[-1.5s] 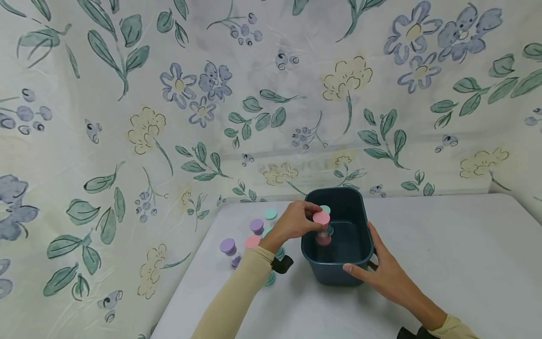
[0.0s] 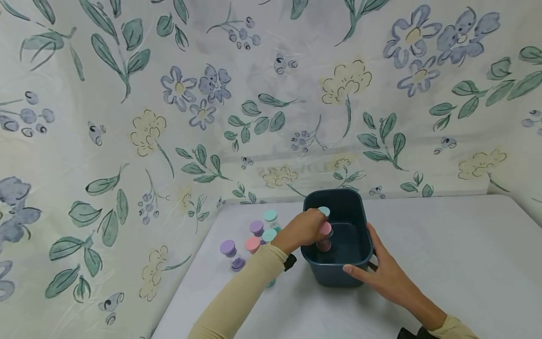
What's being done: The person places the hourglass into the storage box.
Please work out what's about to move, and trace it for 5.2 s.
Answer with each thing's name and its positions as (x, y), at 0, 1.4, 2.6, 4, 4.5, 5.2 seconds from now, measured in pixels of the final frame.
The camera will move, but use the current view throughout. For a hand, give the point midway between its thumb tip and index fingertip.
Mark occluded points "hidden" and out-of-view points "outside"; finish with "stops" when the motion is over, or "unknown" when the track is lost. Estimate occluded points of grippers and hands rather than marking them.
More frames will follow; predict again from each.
purple hourglass: (233, 255) (233, 255) (233, 255) (232, 257) (231, 244) (239, 226)
left hand: (311, 229) (271, 206) (221, 232) (217, 243) (217, 231) (224, 213)

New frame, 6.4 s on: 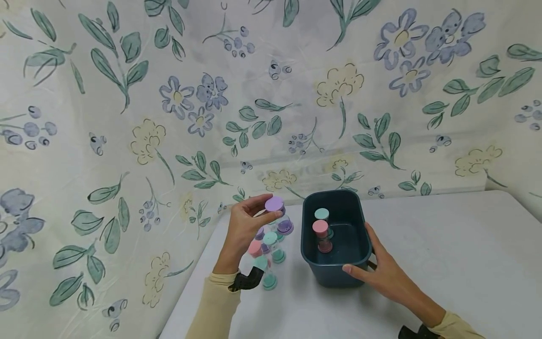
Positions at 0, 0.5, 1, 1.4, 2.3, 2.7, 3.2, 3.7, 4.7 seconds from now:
purple hourglass: (279, 215) (297, 221) (305, 220) (311, 226) (320, 241) (320, 244) (320, 245) (321, 247) (323, 250)
left hand: (264, 204) (282, 209) (290, 208) (297, 212) (307, 231) (307, 232) (307, 237) (308, 241) (308, 243)

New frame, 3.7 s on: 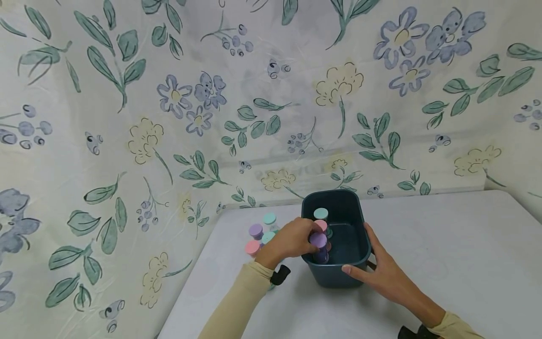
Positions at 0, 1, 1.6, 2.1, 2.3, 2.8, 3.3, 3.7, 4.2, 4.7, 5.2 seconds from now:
pink hourglass: (253, 250) (253, 250) (253, 250) (253, 250) (253, 250) (253, 250) (253, 250) (257, 255) (256, 255) (254, 254) (243, 242)
left hand: (307, 241) (307, 243) (307, 242) (282, 221) (265, 213) (237, 219) (236, 238) (242, 243) (241, 245) (239, 243) (228, 230)

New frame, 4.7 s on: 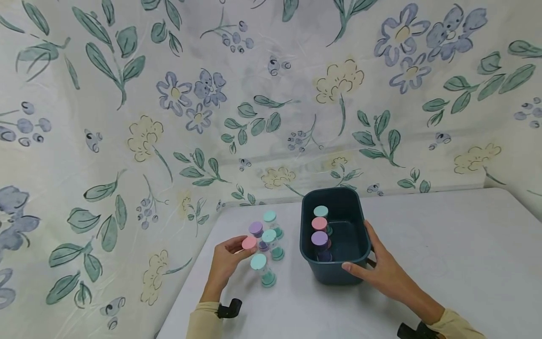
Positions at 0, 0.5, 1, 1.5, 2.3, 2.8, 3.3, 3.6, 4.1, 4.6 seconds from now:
pink hourglass: (254, 251) (243, 240) (242, 226) (256, 216) (288, 219) (305, 227) (315, 238) (317, 242) (319, 247) (320, 250)
left hand: (239, 240) (228, 228) (227, 214) (238, 205) (270, 207) (289, 215) (298, 224) (301, 229) (305, 240) (307, 244)

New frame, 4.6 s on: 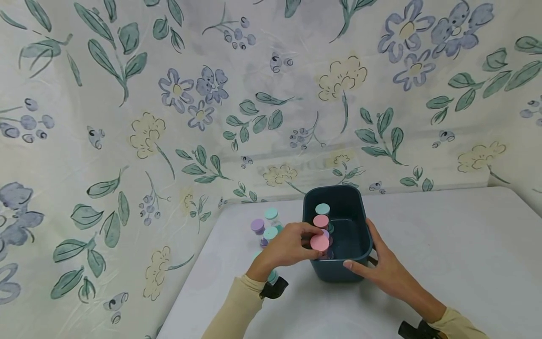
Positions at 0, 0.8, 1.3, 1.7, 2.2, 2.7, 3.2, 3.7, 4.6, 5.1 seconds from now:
left hand: (308, 242) (307, 244) (304, 249) (305, 248) (305, 251) (305, 250) (306, 250) (301, 232) (238, 208) (240, 219)

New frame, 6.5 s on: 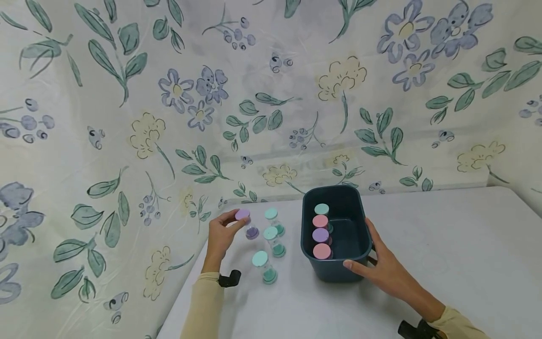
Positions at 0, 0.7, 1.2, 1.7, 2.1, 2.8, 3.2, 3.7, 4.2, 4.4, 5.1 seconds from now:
purple hourglass: (247, 224) (255, 207) (273, 195) (296, 186) (315, 183) (333, 191) (339, 196) (342, 201) (345, 207) (345, 209) (345, 215)
left hand: (232, 213) (239, 197) (256, 184) (279, 175) (298, 171) (318, 179) (324, 184) (328, 190) (330, 197) (330, 198) (331, 205)

